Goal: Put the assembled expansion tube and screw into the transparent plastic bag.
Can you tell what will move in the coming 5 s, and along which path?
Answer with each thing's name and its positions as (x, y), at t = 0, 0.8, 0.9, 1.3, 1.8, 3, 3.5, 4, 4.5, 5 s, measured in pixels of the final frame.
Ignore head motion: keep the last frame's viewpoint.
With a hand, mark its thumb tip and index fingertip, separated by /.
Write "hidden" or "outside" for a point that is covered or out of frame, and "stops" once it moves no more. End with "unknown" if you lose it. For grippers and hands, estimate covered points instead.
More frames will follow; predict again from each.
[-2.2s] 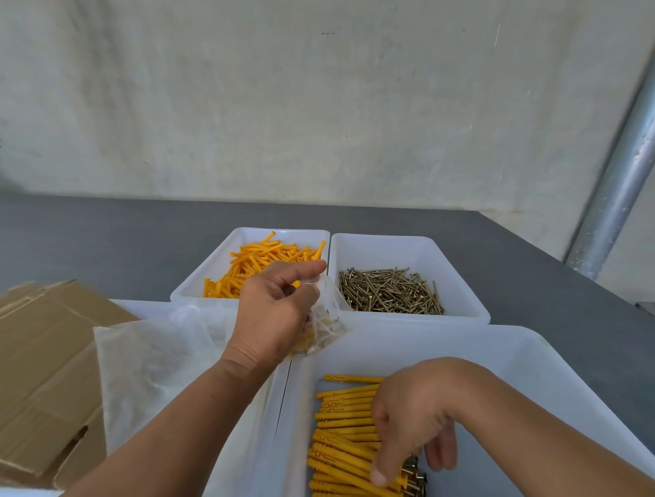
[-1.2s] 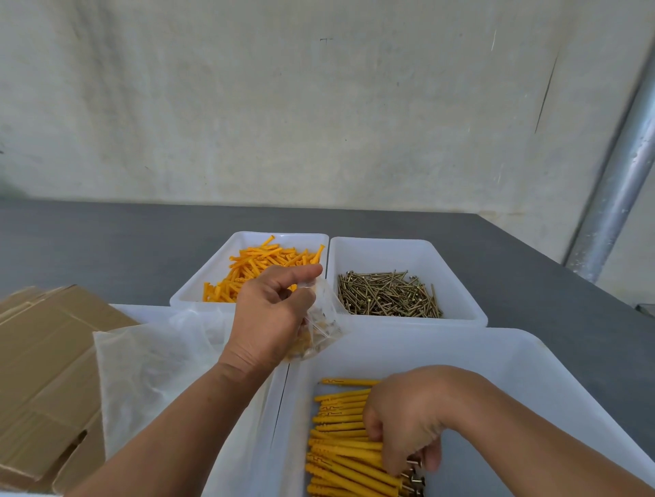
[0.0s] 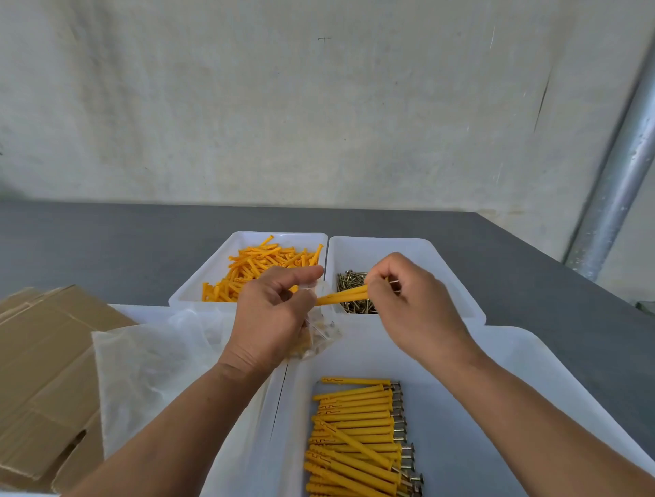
clear zip bag filled with yellow anchors: (312, 333) (318, 336) (317, 336) (326, 324) (367, 335) (366, 302) (321, 291) (299, 296) (307, 299) (307, 301)
left hand: (306, 291)/(321, 267) (326, 292)/(337, 268) (321, 290)/(336, 267) (327, 288)/(344, 265) (366, 341)/(369, 313) (358, 339)/(376, 320) (296, 268)/(312, 281) (269, 281)/(277, 291) (271, 284)/(278, 294) (275, 283)/(282, 296)
right hand: (373, 275)/(367, 287) (327, 309)/(316, 305) (324, 308)/(309, 306) (310, 341)/(323, 291) (385, 298)/(366, 274) (379, 262)/(377, 243) (358, 281)/(364, 275) (349, 276)/(349, 291) (372, 478)/(397, 452) (386, 481)/(396, 464)

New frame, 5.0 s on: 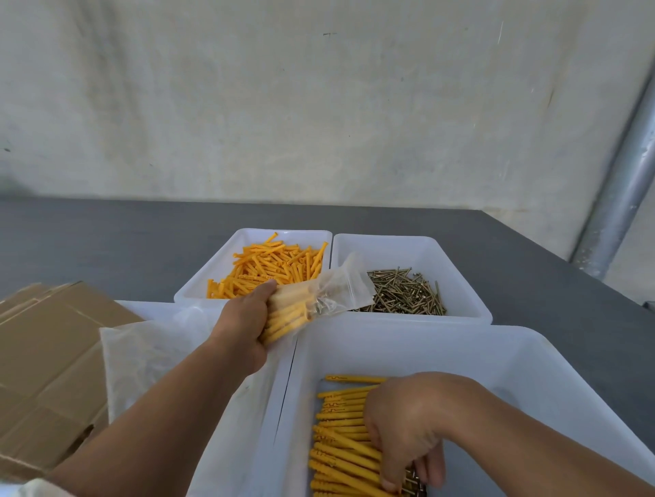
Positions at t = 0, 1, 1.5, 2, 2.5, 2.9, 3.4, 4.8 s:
clear zip bag filled with yellow anchors: (312, 299) (313, 304) (317, 306) (322, 311) (323, 318) (322, 315) (320, 318) hidden
small bunch of yellow anchors with screws: (353, 446) (402, 296) (395, 281) (352, 285) (331, 297) (322, 300) hidden hidden
left hand: (280, 281)/(287, 293) (267, 275)/(274, 291) (275, 274)/(282, 289) (285, 275)/(296, 290) (312, 272)/(310, 290) (309, 282)/(309, 289) (308, 282)/(306, 290) unknown
right hand: (390, 479)/(401, 463) (429, 267)/(437, 289) (428, 259)/(419, 275) (386, 267)/(377, 280) (357, 282)/(358, 284) (360, 298)/(342, 303) (361, 292)/(353, 294) unknown

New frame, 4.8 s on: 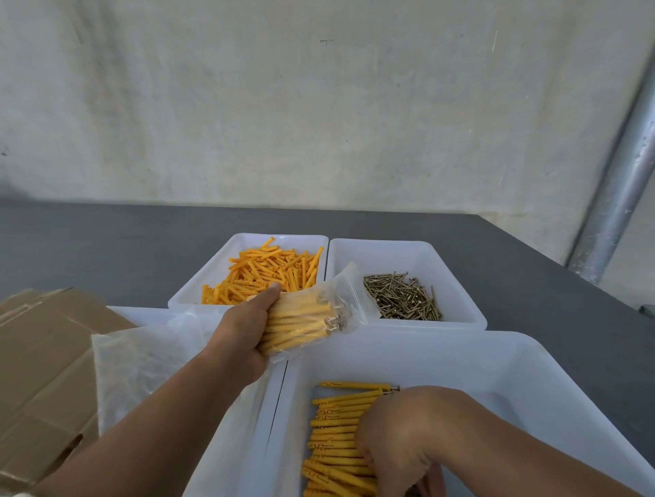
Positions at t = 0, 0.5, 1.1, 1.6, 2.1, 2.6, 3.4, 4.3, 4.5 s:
clear zip bag filled with yellow anchors: hidden hidden (314, 316) (312, 316) (313, 313) (312, 315) (320, 312) (329, 318) (335, 314)
pair of yellow anchors with screws: hidden hidden (348, 465) (342, 418) (376, 339) (404, 275) (370, 286) (345, 295) (341, 292)

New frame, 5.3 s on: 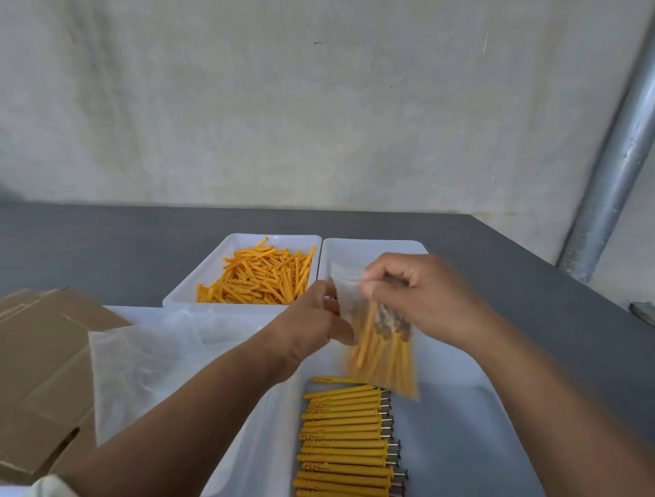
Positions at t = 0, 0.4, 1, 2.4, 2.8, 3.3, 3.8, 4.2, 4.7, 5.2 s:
clear zip bag filled with yellow anchors: (379, 336) (353, 364) (348, 362) (350, 302) (353, 304) (357, 307) (361, 303) (354, 304) (356, 309) (350, 309)
left hand: (356, 343)/(359, 303) (352, 348)/(360, 340) (319, 342)/(336, 332) (374, 323)/(374, 296) (364, 310)/(365, 291) (334, 332)/(373, 309) (349, 297)/(359, 297) (330, 305)/(348, 298) (331, 299)/(345, 297) (356, 317)/(360, 292)
right hand: (363, 284)/(361, 288) (347, 305)/(343, 301) (347, 336)/(348, 332) (356, 296)/(351, 285) (369, 292)/(354, 270) (361, 297)/(360, 273) (349, 293)/(358, 269) (364, 297)/(358, 272) (355, 296)/(360, 274) (354, 294)/(355, 275)

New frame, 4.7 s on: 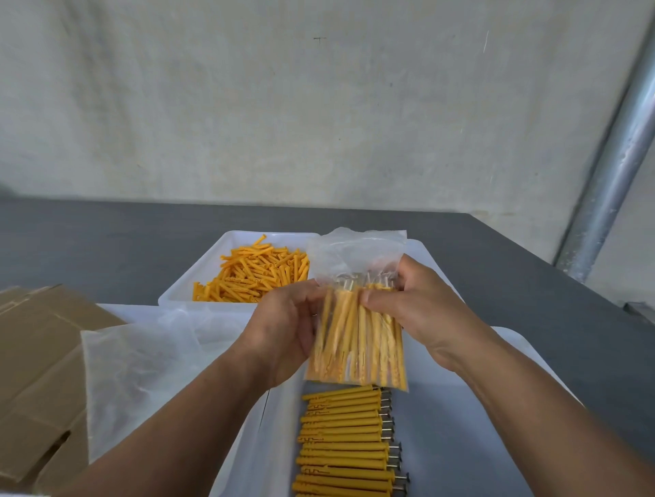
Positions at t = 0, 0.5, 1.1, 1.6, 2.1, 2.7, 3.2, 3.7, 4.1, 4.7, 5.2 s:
clear zip bag filled with yellow anchors: (357, 309) (352, 310) (349, 339) (360, 339) (429, 361) (496, 383) (529, 387) (541, 360) stops
empty clear zip bag: (156, 374) (156, 374) (156, 374) (156, 374) (156, 374) (156, 374) (156, 374) (156, 374) (181, 403) (185, 396) (192, 393)
left hand: (331, 299)/(345, 296) (356, 318)/(360, 292) (343, 338)/(348, 319) (352, 292)/(345, 315) (405, 302)/(411, 313) (442, 384)/(455, 377) (446, 392)/(458, 386) (316, 299)/(321, 303) (151, 366)/(151, 332) (142, 345)/(147, 332) (134, 382)/(122, 363)
right hand: (356, 296)/(361, 274) (355, 294)/(356, 275) (349, 327)/(344, 318) (363, 287)/(362, 280) (425, 291)/(413, 291) (510, 304)/(504, 306) (549, 312)/(545, 294) (392, 323)/(386, 332) (349, 361)/(347, 363) (349, 367)/(350, 368) (353, 371)/(352, 374)

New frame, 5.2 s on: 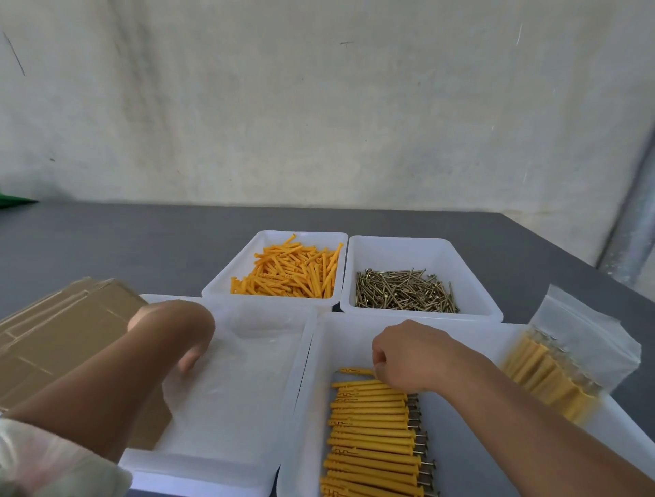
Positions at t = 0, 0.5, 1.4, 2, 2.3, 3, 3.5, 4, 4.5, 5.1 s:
empty clear zip bag: (233, 374) (274, 333) (312, 271) (306, 330) (316, 344) (328, 339) (355, 329) (348, 319) (342, 321) (340, 324)
left hand: (183, 362)/(173, 347) (295, 278)/(300, 276) (302, 263)/(303, 265) (323, 253)/(298, 203) (378, 328)/(352, 287) (352, 301)/(354, 288) (380, 392)/(363, 271) (376, 368)/(354, 277) (374, 366)/(355, 278) (369, 377)/(363, 283)
right hand: (381, 361)/(380, 365) (341, 284)/(343, 282) (362, 271)/(367, 288) (347, 314)/(342, 327) (348, 304)/(357, 320) (363, 311)/(343, 323) (380, 324)/(358, 336) (397, 320)/(368, 332) (403, 383)/(399, 377) (396, 392)/(390, 380)

